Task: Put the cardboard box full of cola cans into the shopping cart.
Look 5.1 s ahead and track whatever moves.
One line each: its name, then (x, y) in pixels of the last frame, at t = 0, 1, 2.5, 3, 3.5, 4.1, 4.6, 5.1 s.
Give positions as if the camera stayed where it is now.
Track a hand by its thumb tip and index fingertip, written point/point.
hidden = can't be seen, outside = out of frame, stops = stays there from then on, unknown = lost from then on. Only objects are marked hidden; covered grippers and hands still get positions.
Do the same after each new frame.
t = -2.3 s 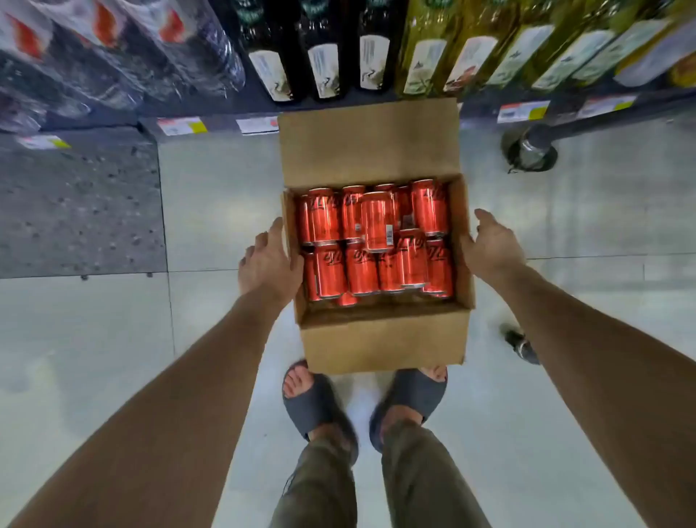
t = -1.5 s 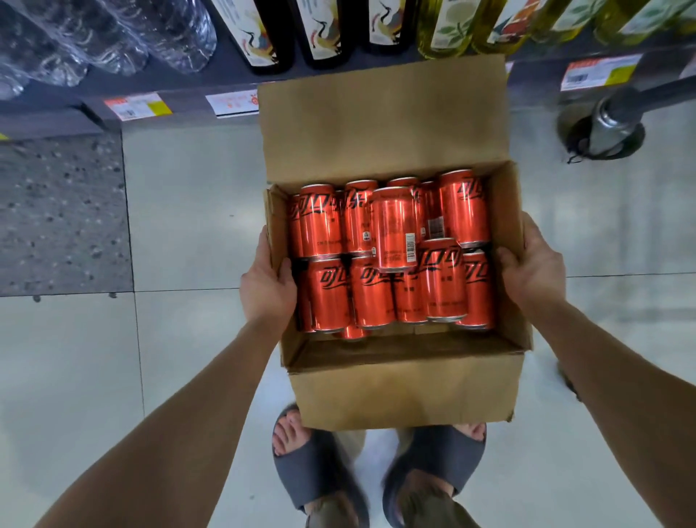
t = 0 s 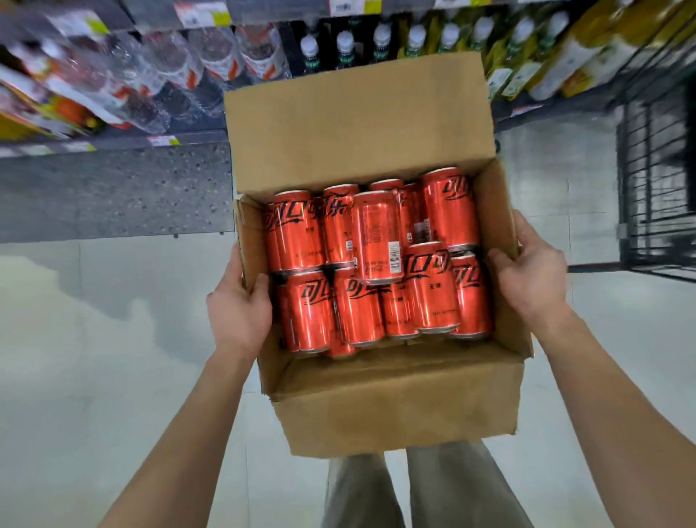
open cardboard box of cola cans: (378, 267) outside outside outside outside outside outside outside
left hand: (260, 275)/(245, 235) outside outside outside outside outside outside outside
right hand: (494, 250)/(507, 206) outside outside outside outside outside outside outside

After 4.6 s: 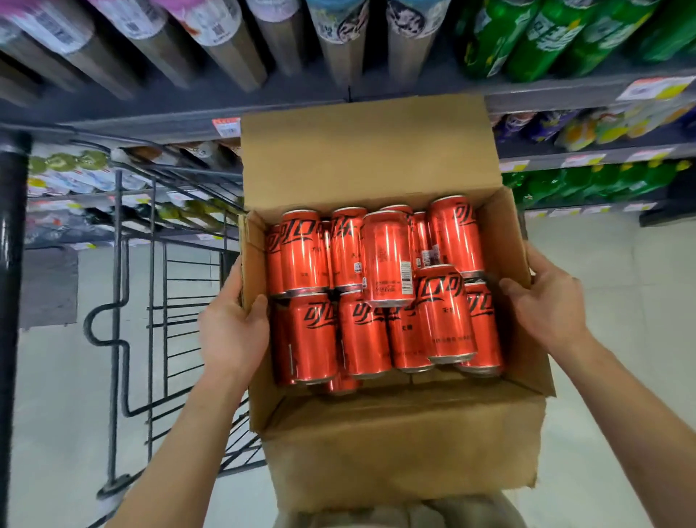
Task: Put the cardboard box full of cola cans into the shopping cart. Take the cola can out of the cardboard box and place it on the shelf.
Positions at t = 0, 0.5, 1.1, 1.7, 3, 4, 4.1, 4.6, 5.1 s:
open cardboard box of cola cans: (389, 299) (381, 293) (377, 294) (384, 297) stops
red cola can: (456, 236) (456, 236) (456, 236) (456, 236) (407, 261) outside outside outside outside
red cola can: (388, 258) (388, 258) (388, 258) (388, 258) (351, 246) outside outside outside outside
left hand: (258, 298)/(249, 254) (288, 292)/(279, 261) (305, 291)/(295, 268) (332, 262)/(321, 257) (372, 263)/(338, 235) outside outside outside outside
right hand: (503, 280)/(505, 239) (467, 274)/(470, 242) (450, 283)/(458, 259) (424, 273)/(434, 265) (388, 271)/(414, 237) outside outside outside outside

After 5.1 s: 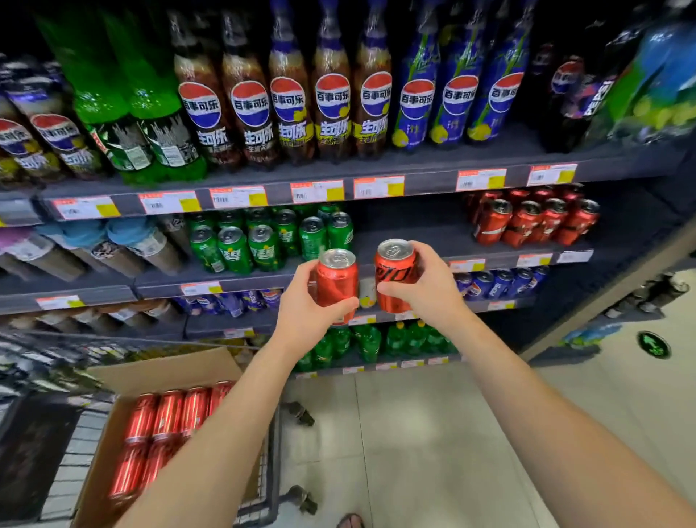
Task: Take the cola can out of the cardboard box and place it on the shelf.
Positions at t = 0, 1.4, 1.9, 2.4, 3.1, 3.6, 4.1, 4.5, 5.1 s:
red cola can: (396, 277) (377, 219) (366, 187) (364, 171) stops
red cola can: (337, 285) (366, 280) (371, 267) (371, 264) (381, 254) (386, 228) (372, 206) (370, 196) (373, 196)
left hand: (355, 303)/(327, 265) (377, 280)/(359, 261) (383, 268)/(366, 247) (383, 273)/(368, 244) (394, 253)/(379, 233) (395, 248)/(377, 221) (377, 244)/(368, 217) (364, 247)/(356, 223) (376, 247)/(367, 221)
right hand: (378, 290)/(400, 247) (368, 230)/(376, 201) (359, 199)/(364, 179) (357, 186)/(370, 157) (386, 205)/(377, 209) (380, 228)/(384, 205) (363, 206)/(369, 187) (359, 195)/(370, 178) (373, 207)/(384, 179)

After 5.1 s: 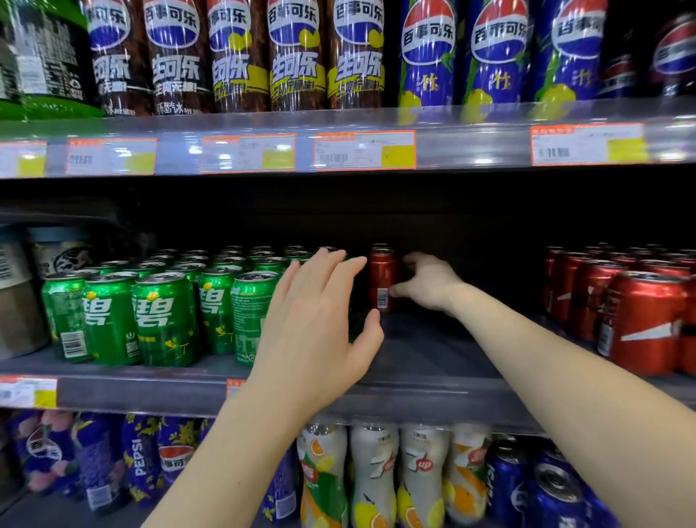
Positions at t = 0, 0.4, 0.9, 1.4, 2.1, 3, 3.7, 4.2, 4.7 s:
left hand: (370, 313)/(357, 263) (427, 302)/(414, 254) (417, 219)/(390, 205) unknown
right hand: (386, 291)/(406, 259) (436, 303)/(434, 270) (489, 236)/(463, 214) unknown

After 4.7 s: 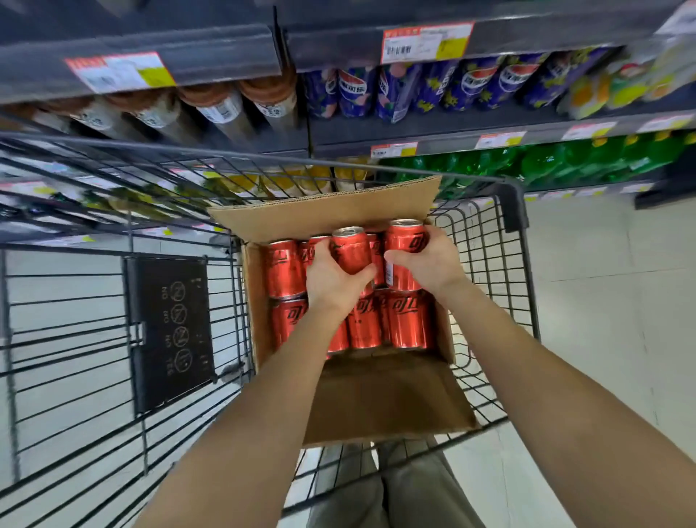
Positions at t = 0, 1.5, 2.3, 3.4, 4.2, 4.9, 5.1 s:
red cola can: (406, 255) hidden hidden outside outside outside outside
red cola can: (352, 259) outside outside outside outside outside outside

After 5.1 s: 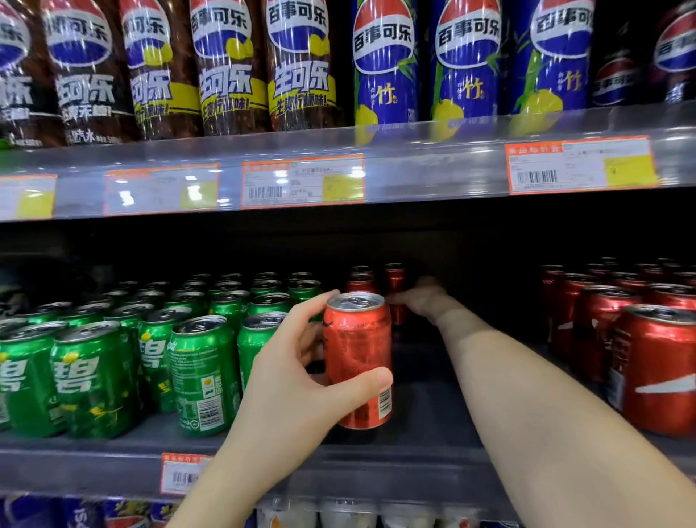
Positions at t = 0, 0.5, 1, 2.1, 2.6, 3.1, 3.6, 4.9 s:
red cola can: (358, 359) (393, 342) (416, 321) (400, 313) (409, 307) hidden hidden hidden
left hand: (386, 385)/(349, 297) (422, 348)/(377, 281) (412, 353)/(380, 283) (390, 356)/(368, 306) (399, 361)/(380, 324) (364, 359)/(336, 310) unknown
right hand: (381, 301)/(401, 290) (399, 290)/(384, 306) (399, 321)/(408, 295) (393, 316)/(415, 292) (451, 346)/(440, 312) (491, 325)/(456, 279) unknown

